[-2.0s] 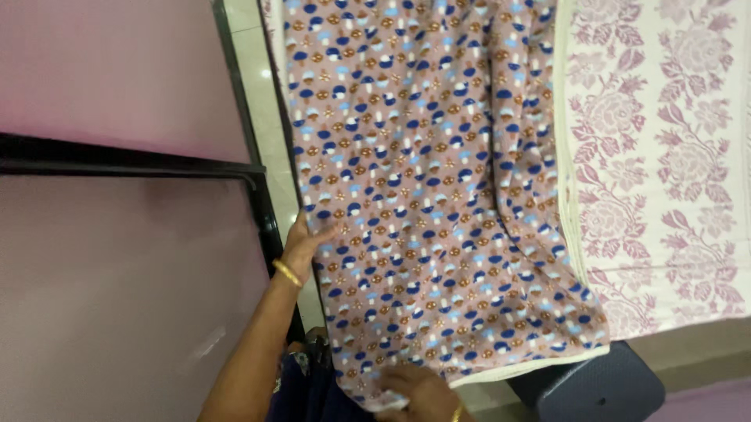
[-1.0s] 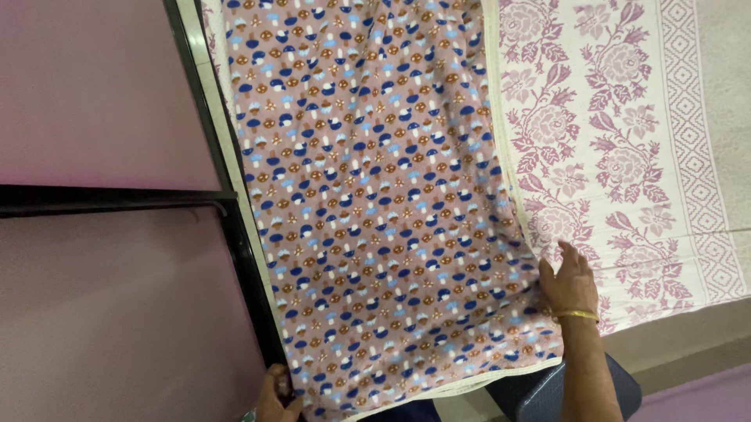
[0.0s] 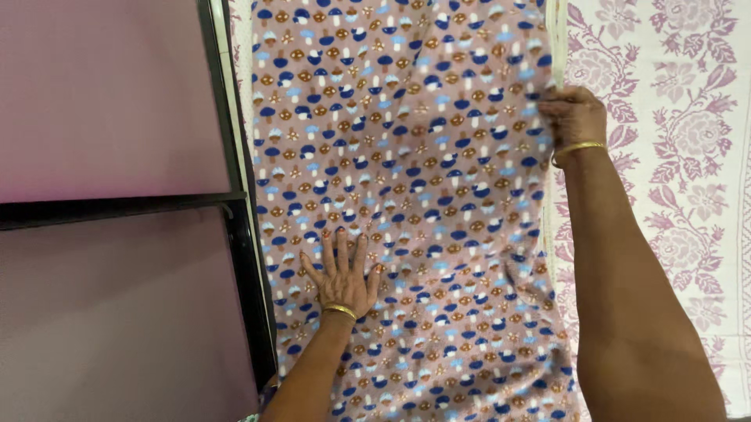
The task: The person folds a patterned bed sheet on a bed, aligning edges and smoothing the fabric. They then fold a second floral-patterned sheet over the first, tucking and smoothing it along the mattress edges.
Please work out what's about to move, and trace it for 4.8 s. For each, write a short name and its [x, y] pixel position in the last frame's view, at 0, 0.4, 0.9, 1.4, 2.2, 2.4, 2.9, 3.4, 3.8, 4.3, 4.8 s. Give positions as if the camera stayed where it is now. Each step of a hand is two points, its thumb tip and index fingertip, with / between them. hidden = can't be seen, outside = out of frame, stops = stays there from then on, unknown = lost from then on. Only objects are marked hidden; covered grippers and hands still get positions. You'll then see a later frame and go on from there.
pink mushroom-patterned sheet: [405, 176] [402, 173] [401, 205] [400, 249] [410, 307] [422, 325] [411, 289] [404, 279] [394, 266] [392, 213] [384, 178]
left hand: [375, 271]/[360, 237] [376, 270]/[363, 237] [378, 266]/[363, 233] [384, 268]/[369, 238] outside outside outside [280, 348]/[271, 342] [256, 323]/[256, 321] [267, 129]/[246, 126] [246, 69]/[236, 66]
right hand: [549, 90]/[555, 82] [546, 112]/[518, 122] [551, 260]/[542, 250] [564, 401]/[563, 379] outside outside outside [521, 284]/[528, 285] [476, 282]/[496, 268] [400, 237]/[427, 221] [396, 231]/[423, 214]

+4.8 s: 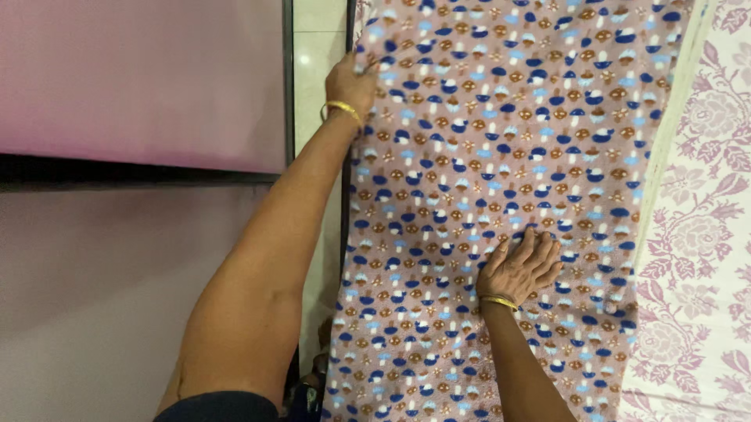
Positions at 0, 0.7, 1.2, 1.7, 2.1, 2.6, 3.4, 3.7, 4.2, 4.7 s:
pink mushroom-patterned sheet: [505, 188] [501, 176] [493, 201] [483, 275] [475, 323] [476, 318] [496, 293] [502, 278] [492, 255] [491, 251]
left hand: [383, 60]/[368, 55] outside [368, 86]/[366, 90] [370, 243]/[369, 234] [368, 404]/[365, 385] outside [454, 392]/[448, 350] [451, 381]/[445, 341] [444, 373]/[440, 334] [436, 369]/[432, 332]
right hand: [504, 242]/[533, 229] [502, 239]/[532, 225] [499, 238]/[528, 223] [506, 245]/[534, 232] [566, 388]/[591, 364] outside [609, 303]/[624, 299] [635, 292]/[650, 282] [651, 233]/[647, 238] [663, 181]/[666, 188]

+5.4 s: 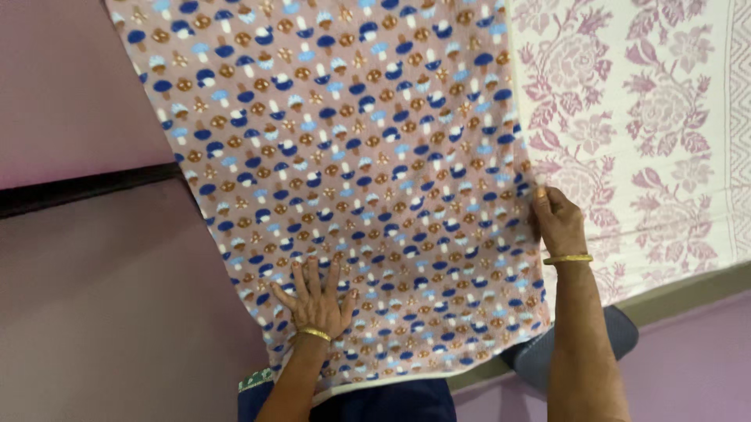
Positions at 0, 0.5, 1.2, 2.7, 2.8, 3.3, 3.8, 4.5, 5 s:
pink mushroom-patterned sheet: [352, 170] [355, 204] [366, 225] [328, 52] [321, 49] outside outside outside outside
left hand: [352, 294]/[335, 262] [358, 294]/[341, 261] [318, 379]/[297, 348] outside outside outside outside outside outside
right hand: [532, 193]/[533, 191] [536, 295]/[546, 293] [386, 270]/[406, 243] [380, 230]/[400, 204] [382, 228]/[402, 203] [388, 227]/[403, 201] [390, 226]/[400, 208] [392, 224]/[400, 208] [533, 95]/[543, 95]

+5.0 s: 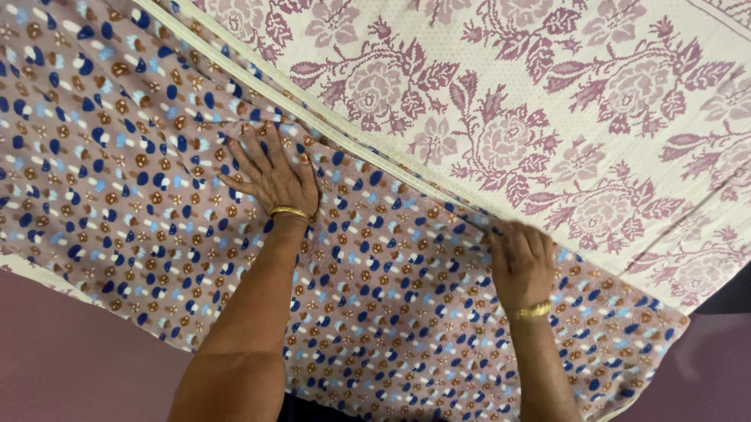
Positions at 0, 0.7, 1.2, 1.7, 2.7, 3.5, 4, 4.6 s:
pink mushroom-patterned sheet: [299, 264] [275, 260] [236, 233] [244, 228] [276, 206] [266, 212] [260, 217] [269, 230]
left hand: [302, 157]/[266, 122] [297, 154]/[259, 123] [271, 154]/[246, 116] [188, 93]/[205, 74] [223, 87]/[193, 34] [228, 93]/[196, 36] stops
right hand: [494, 237]/[503, 228] [410, 225]/[416, 216] [381, 182]/[415, 162] [385, 180]/[416, 161] [398, 178]/[423, 159] [401, 182]/[427, 161] [398, 182]/[425, 161] [481, 222]/[492, 209]

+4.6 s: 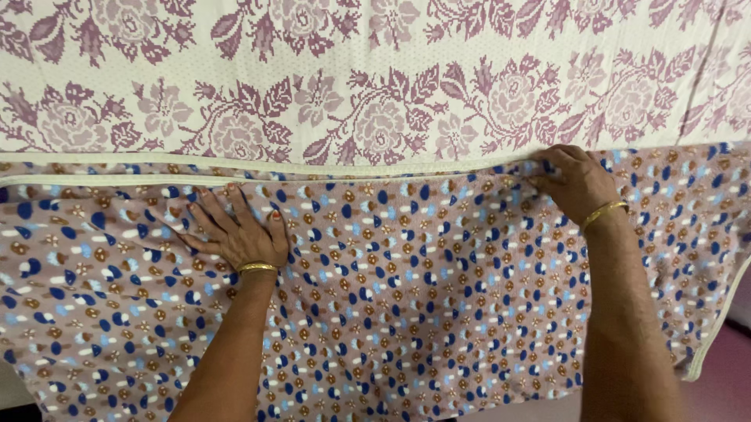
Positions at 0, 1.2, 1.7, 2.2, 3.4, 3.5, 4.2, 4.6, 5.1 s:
pink mushroom-patterned sheet: [375, 293] [386, 290] [347, 309] [307, 320] [289, 319] [293, 315] [268, 324] [261, 315] [234, 321]
left hand: [270, 209]/[227, 184] [278, 211]/[235, 185] [272, 218]/[223, 190] [126, 217]/[112, 185] [92, 222]/[48, 186] [95, 221]/[46, 180] [88, 221]/[48, 177] [95, 220]/[51, 177] [83, 219]/[38, 175]
right hand: [540, 176]/[542, 160] [403, 237]/[434, 213] [373, 230]/[407, 211] [361, 242]/[397, 220] [362, 237]/[396, 216] [362, 238]/[397, 217] [341, 197]/[344, 187] [268, 225]/[297, 197] [158, 275]/[187, 249]

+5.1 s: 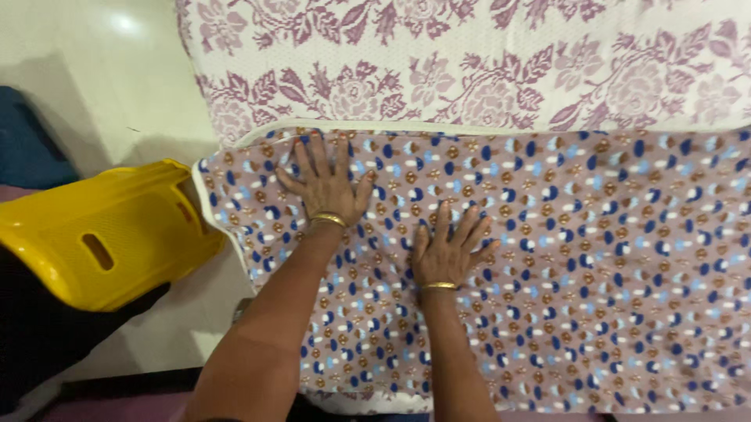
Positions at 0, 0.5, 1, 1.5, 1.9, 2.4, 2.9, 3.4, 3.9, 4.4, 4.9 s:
pink mushroom-patterned sheet: [505, 270] [428, 282] [407, 280] [426, 277] [443, 283] [423, 320] [433, 347] [457, 330] [476, 336] [483, 336] [499, 317]
left hand: [368, 176]/[340, 138] [251, 182]/[218, 147] [187, 153]/[171, 152] [311, 227]/[309, 183] [319, 223]/[317, 179] [327, 256]/[321, 215] [310, 284]/[303, 248] [297, 396]/[301, 372] [276, 402]/[286, 388] [281, 394]/[285, 367] [267, 377]/[273, 361]
right hand: [422, 228]/[444, 206] [409, 235]/[432, 213] [407, 238]/[431, 214] [411, 236]/[435, 213] [418, 234]/[438, 213] [415, 273]/[442, 248] outside outside/[362, 406] outside/[385, 421] outside [546, 396]/[544, 392]

